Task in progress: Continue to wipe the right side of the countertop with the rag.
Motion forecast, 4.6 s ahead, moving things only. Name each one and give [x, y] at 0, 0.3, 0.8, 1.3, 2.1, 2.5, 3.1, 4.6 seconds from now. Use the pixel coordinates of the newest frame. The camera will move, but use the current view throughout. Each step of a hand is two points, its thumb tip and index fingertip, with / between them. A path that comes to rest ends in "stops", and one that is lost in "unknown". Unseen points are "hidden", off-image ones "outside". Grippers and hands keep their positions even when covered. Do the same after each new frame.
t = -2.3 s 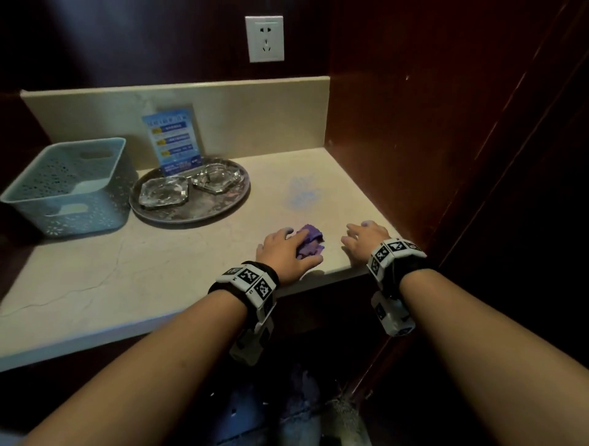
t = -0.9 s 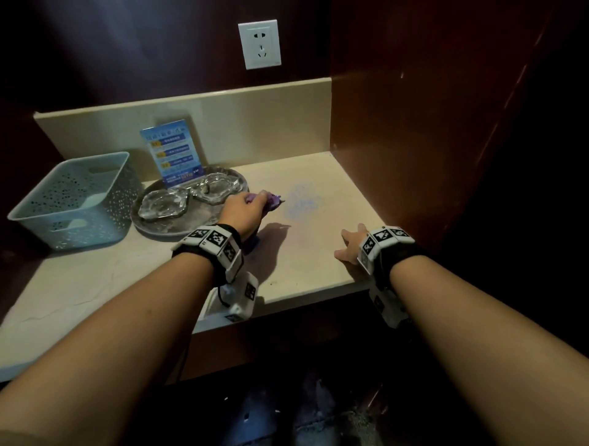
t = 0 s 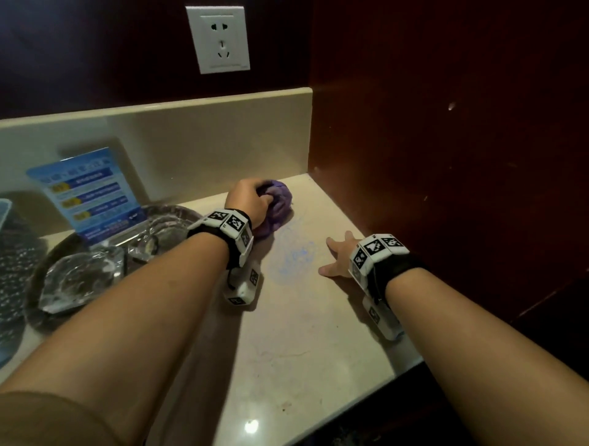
purple rag: [274, 202] [287, 207] [307, 222] [314, 267] [329, 336] [274, 278] [297, 287] [303, 305]
left hand: [270, 196]/[276, 183] [286, 209]/[282, 205] [303, 232]/[310, 225] [314, 273]/[323, 268] [324, 346]/[333, 329] [269, 271]/[274, 260] [302, 308]/[303, 285] [298, 303]/[296, 284]
right hand: [318, 268]/[330, 237] [317, 270]/[328, 238] [318, 270]/[330, 237] [329, 292]/[339, 256] [343, 329]/[350, 283] [344, 330]/[351, 283] [345, 332]/[352, 284] [366, 360]/[363, 305]

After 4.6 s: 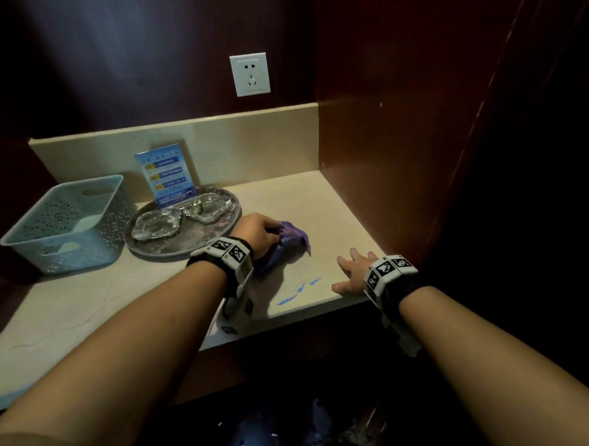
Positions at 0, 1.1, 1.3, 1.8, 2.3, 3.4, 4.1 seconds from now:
purple rag: [285, 241] [245, 268] [233, 270] [280, 286] [254, 273] [247, 276] [256, 257]
left hand: [281, 237]/[283, 228] [231, 265]/[239, 256] [229, 280]/[234, 267] [285, 298]/[288, 284] [248, 271]/[249, 259] [238, 270]/[239, 260] [250, 258]/[248, 251]
right hand: [331, 287]/[339, 257] [333, 290]/[345, 264] [335, 287]/[346, 264] [335, 287]/[345, 263] [335, 290]/[342, 264] [335, 282]/[332, 270] [317, 285]/[328, 276]

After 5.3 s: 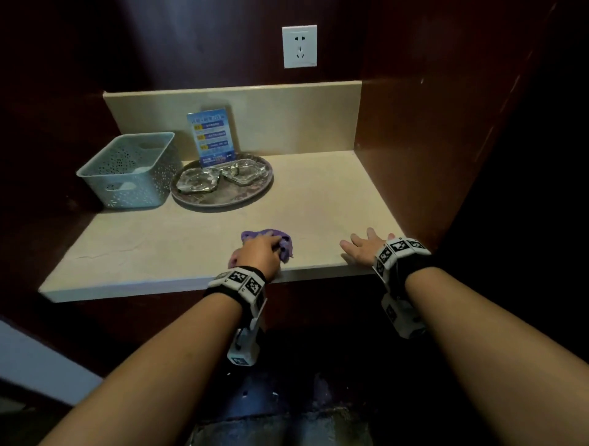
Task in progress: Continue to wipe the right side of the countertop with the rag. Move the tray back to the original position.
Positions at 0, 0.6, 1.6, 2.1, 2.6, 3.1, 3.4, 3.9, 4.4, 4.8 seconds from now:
purple rag: [274, 244] [285, 243] [285, 248] [266, 256] stops
round metal tray with glass ashtrays and sign: [222, 180] [222, 180] [222, 180] [222, 180] [222, 180] [221, 180] [223, 180] [239, 175] [294, 163] [304, 170]
left hand: [278, 247]/[283, 243] [272, 229]/[275, 221] [277, 229]/[282, 217] [271, 225]/[264, 211] [195, 181]/[185, 177] [194, 185]/[185, 178] [185, 186]/[184, 183] [201, 191]/[194, 175] [257, 177]/[258, 160] [265, 185]/[265, 171]
right hand: [340, 249]/[346, 243] [348, 251]/[345, 242] [342, 249]/[349, 237] [296, 207]/[303, 192] [260, 167]/[268, 150] [262, 173]/[266, 157] [265, 175]/[265, 164] [283, 174]/[284, 170] [340, 165]/[341, 161] [350, 173]/[353, 169]

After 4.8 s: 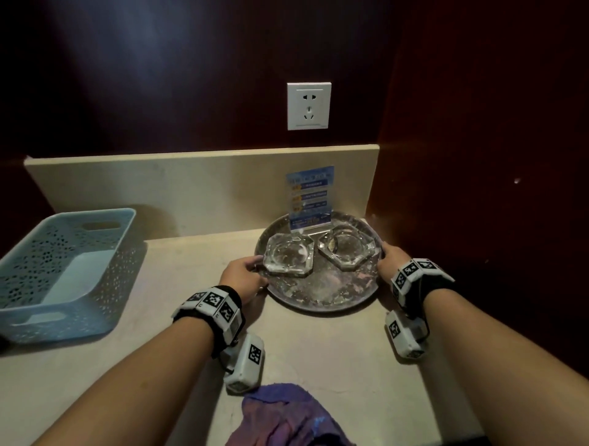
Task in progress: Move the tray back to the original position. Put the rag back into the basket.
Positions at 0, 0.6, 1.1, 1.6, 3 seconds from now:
purple rag: [287, 420] [287, 420] [287, 420] [287, 420] [108, 274]
round metal tray with glass ashtrays and sign: [319, 261] [326, 267] [329, 270] stops
left hand: [266, 282]/[264, 258] [271, 284]/[273, 259] [222, 268]/[208, 250] [207, 326]/[187, 307] outside
right hand: [376, 261]/[376, 251] [383, 266]/[383, 263] [318, 249]/[321, 238] [263, 287]/[266, 285] [62, 291]/[77, 289]

